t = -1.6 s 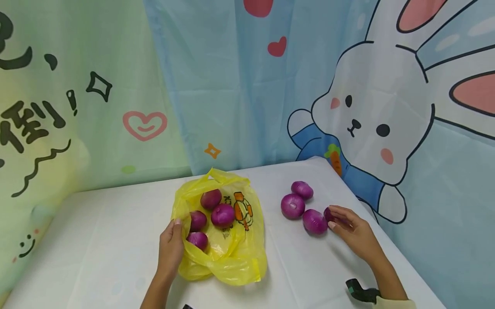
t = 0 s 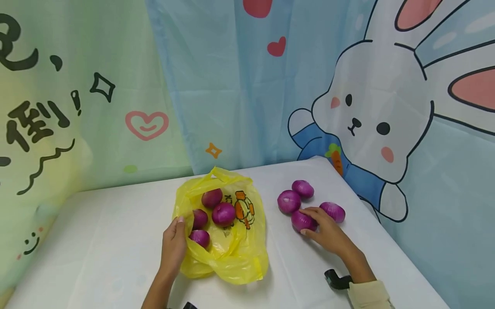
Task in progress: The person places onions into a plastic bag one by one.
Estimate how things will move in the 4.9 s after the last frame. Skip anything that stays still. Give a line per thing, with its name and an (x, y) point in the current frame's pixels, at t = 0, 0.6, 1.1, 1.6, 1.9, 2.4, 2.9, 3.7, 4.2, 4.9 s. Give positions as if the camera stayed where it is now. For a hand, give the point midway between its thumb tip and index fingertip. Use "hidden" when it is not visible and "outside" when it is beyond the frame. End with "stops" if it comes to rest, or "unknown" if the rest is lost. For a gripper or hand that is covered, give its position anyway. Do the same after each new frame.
purple onion: (303, 221) (296, 204) (274, 186) (249, 190) (235, 195) (223, 201) (211, 209) (206, 216) (211, 223) (211, 223)
right hand: (306, 219) (301, 203) (280, 183) (257, 186) (242, 190) (230, 195) (217, 202) (213, 210) (218, 212) (259, 188)

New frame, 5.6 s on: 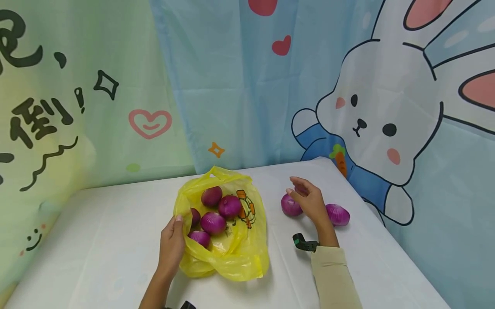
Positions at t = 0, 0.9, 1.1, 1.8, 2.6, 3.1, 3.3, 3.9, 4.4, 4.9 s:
purple onion: (291, 205) (288, 207) (286, 208) (281, 200) (256, 192) (231, 205) (230, 206) (237, 224) stops
right hand: (294, 183) (287, 201) (285, 202) (282, 194) (257, 189) (231, 201) (231, 201) (233, 205) (253, 190) (279, 179)

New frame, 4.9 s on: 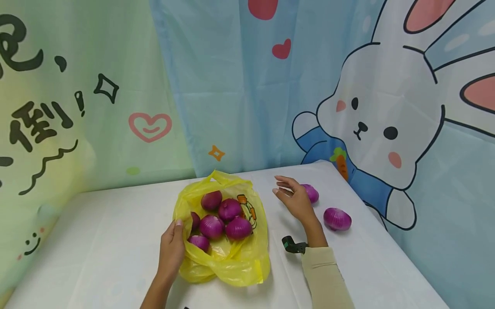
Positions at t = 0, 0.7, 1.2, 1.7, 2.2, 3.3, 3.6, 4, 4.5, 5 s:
purple onion: (309, 193) (309, 193) (309, 195) (304, 196) (295, 196) (235, 213) (225, 206) (217, 207) (204, 206) (203, 206)
right hand: (280, 182) (298, 179) (311, 181) (304, 193) (294, 191) (238, 206) (226, 201) (218, 203) (219, 203) (223, 206)

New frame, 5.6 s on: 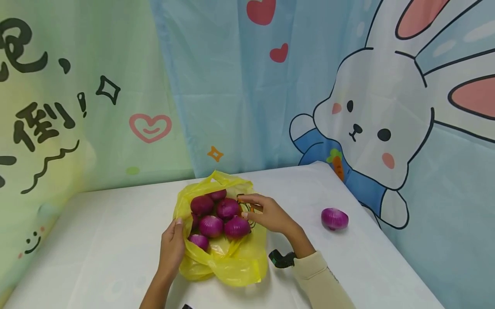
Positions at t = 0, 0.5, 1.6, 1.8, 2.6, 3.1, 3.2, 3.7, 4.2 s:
purple onion: (335, 219) (335, 219) (332, 217) (332, 217) (305, 195) (279, 188) (274, 188) (245, 198) (222, 208)
right hand: (247, 205) (288, 196) (330, 209) (329, 212) (304, 191) (279, 185) (274, 185) (247, 191) (225, 203)

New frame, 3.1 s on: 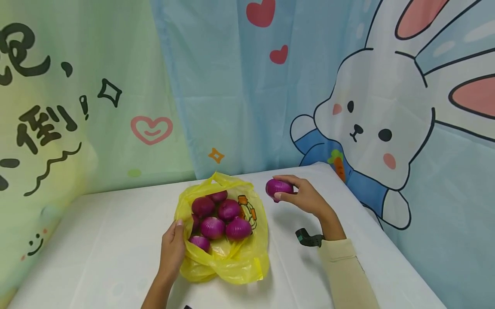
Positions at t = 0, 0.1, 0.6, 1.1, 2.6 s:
purple onion: (279, 189) (275, 189) (246, 199) (223, 209) (209, 209)
right hand: (280, 186) (275, 186) (248, 192) (226, 204) (212, 203)

